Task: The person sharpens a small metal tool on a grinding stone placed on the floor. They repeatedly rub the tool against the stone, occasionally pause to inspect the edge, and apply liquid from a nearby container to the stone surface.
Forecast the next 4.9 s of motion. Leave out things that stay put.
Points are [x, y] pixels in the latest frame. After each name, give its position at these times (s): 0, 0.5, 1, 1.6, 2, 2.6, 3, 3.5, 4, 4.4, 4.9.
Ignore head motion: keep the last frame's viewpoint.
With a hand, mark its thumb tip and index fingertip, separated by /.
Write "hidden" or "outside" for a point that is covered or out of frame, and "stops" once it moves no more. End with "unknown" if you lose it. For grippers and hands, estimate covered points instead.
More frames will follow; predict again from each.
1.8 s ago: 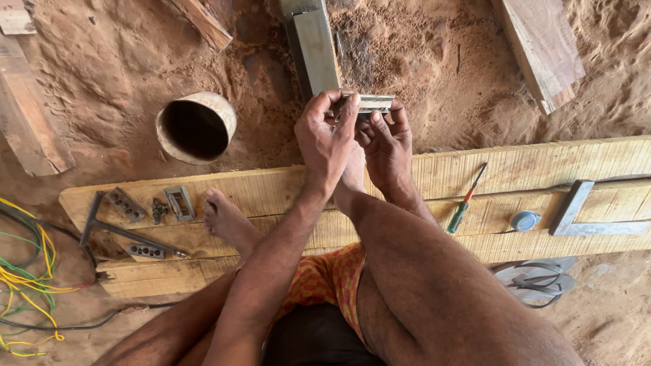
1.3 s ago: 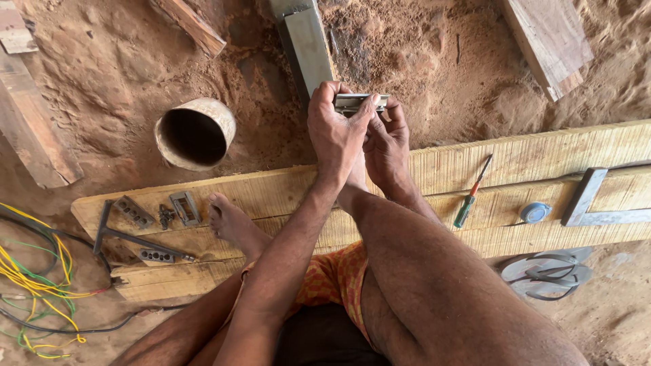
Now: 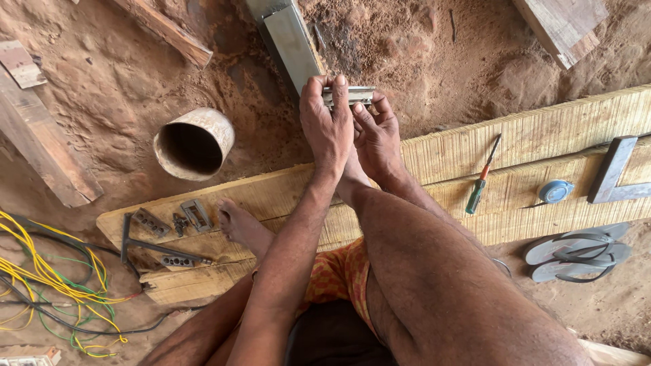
metal planer blade in sharpening holder: [351, 96] [351, 95] [353, 94] [354, 91] [356, 90] [343, 96] [339, 96] [335, 98] [341, 111] [346, 116] [337, 111]
left hand: [342, 78]/[335, 87] [345, 79]/[338, 83] [342, 76]/[338, 79] [367, 78]/[348, 79] [363, 77]/[348, 78] [370, 86]/[328, 68] [344, 80]/[329, 70] [332, 85]/[328, 71] [341, 111]/[336, 69] [340, 119]/[324, 60] [324, 112]/[324, 101]
right hand: [360, 108]/[364, 97] [360, 106]/[363, 95] [364, 104]/[366, 93] [367, 105]/[370, 94] [368, 104]/[371, 94] [355, 110]/[361, 99] [350, 109]/[353, 98] [345, 112]/[345, 96] [367, 122]/[347, 105] [353, 120]/[334, 81] [344, 108]/[339, 77]

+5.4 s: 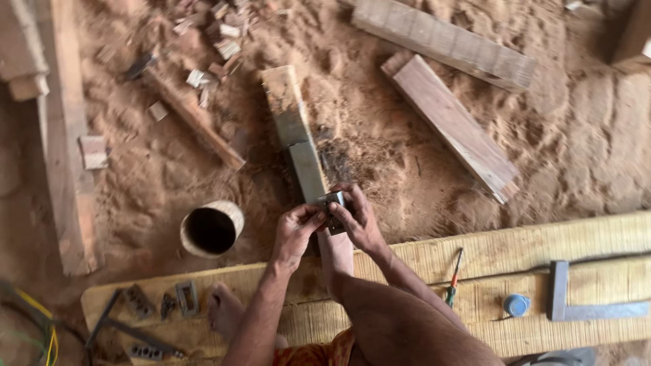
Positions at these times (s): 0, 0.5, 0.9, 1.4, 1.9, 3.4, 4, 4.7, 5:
metal planer blade in sharpening holder: [336, 211] [333, 177] [327, 162] [324, 158] [329, 168] [329, 185] [323, 150] [320, 141] [324, 150]
left hand: [322, 215]/[324, 212] [333, 209]/[318, 188] [362, 201]/[327, 167] [366, 200]/[326, 160] [371, 204]/[326, 162] [354, 222]/[320, 177] [356, 196]/[319, 156] [350, 179]/[319, 140] [349, 200]/[321, 160]
right hand: [333, 204]/[336, 190] [328, 164]/[328, 153] [323, 149]/[324, 144] [320, 144]/[324, 142] [334, 143]/[327, 144] [322, 164]/[320, 156] [312, 137]/[313, 137] [305, 118]/[304, 114] [312, 136]/[311, 137]

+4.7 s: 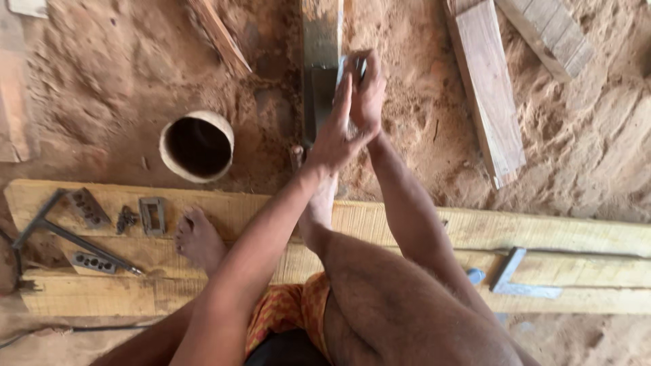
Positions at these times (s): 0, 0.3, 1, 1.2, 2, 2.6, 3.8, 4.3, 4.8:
metal planer blade in sharpening holder: [355, 72] [353, 85] [355, 90] [349, 120] [355, 94] [349, 135] [359, 83] stops
left hand: [377, 128]/[347, 70] [367, 150]/[342, 94] [371, 151]/[347, 91] [362, 177]/[341, 122] [373, 157]/[345, 99] [374, 179]/[341, 121] [377, 146]/[345, 95] [377, 142]/[344, 93] [383, 139]/[343, 89]
right hand: [348, 36]/[347, 31] [346, 62]/[343, 63] [351, 64]/[346, 65] [343, 90]/[341, 90] [344, 71]/[342, 71] [338, 108]/[339, 106] [348, 71]/[348, 68] stops

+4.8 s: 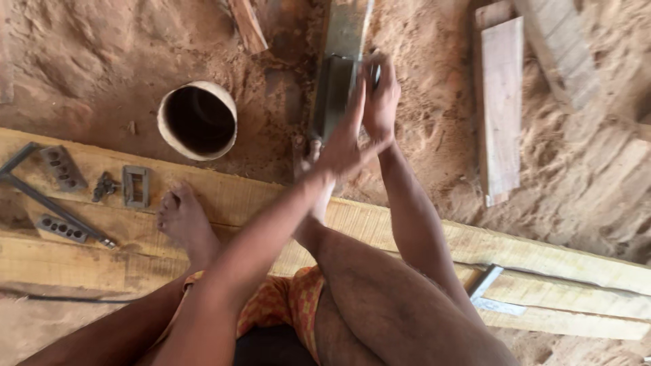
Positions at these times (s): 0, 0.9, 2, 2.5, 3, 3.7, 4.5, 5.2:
metal planer blade in sharpening holder: [372, 76] [357, 115] [365, 71] [367, 71] [371, 76] [377, 73] [369, 86] [366, 73]
left hand: [389, 141]/[356, 82] [377, 173]/[349, 115] [391, 133]/[353, 81] [393, 132]/[355, 82] [395, 141]/[359, 82] [398, 137]/[364, 76] [383, 155]/[353, 92] [380, 143]/[358, 82]
right hand: [360, 63]/[364, 60] [352, 91]/[350, 89] [358, 59]/[360, 56] [361, 59]/[360, 59] [364, 71]/[364, 65] [374, 62]/[368, 62] [361, 75]/[361, 72] [357, 67]/[362, 57]

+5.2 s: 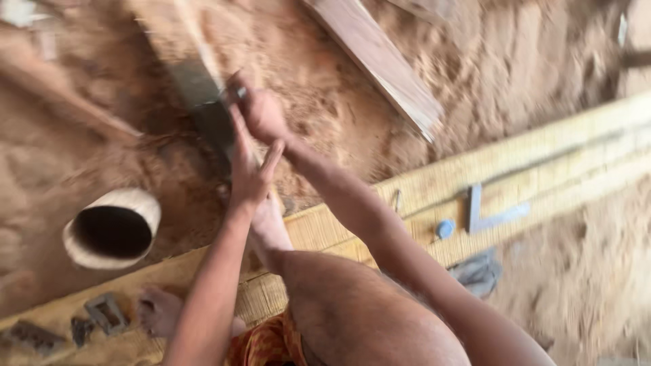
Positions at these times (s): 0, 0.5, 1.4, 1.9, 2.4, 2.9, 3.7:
metal planer blade in sharpening holder: [236, 97] [222, 72] [315, 189] [287, 201] [327, 200] [318, 200] [309, 182]
grey rectangular sharpening stone: [218, 132] [218, 132] [218, 123] [225, 138] [238, 136] [232, 127] [237, 148]
left hand: [283, 147]/[235, 108] [262, 120]/[217, 82] [253, 144]/[194, 114] [252, 165]/[203, 141] [267, 162]/[219, 148] [262, 148]/[211, 133] [301, 171]/[296, 180]
right hand: [227, 96]/[227, 85] [199, 58]/[209, 46] [334, 241]/[332, 231] [290, 190]/[292, 179] [327, 186]/[328, 179] [322, 187]/[324, 178] [310, 157]/[293, 158]

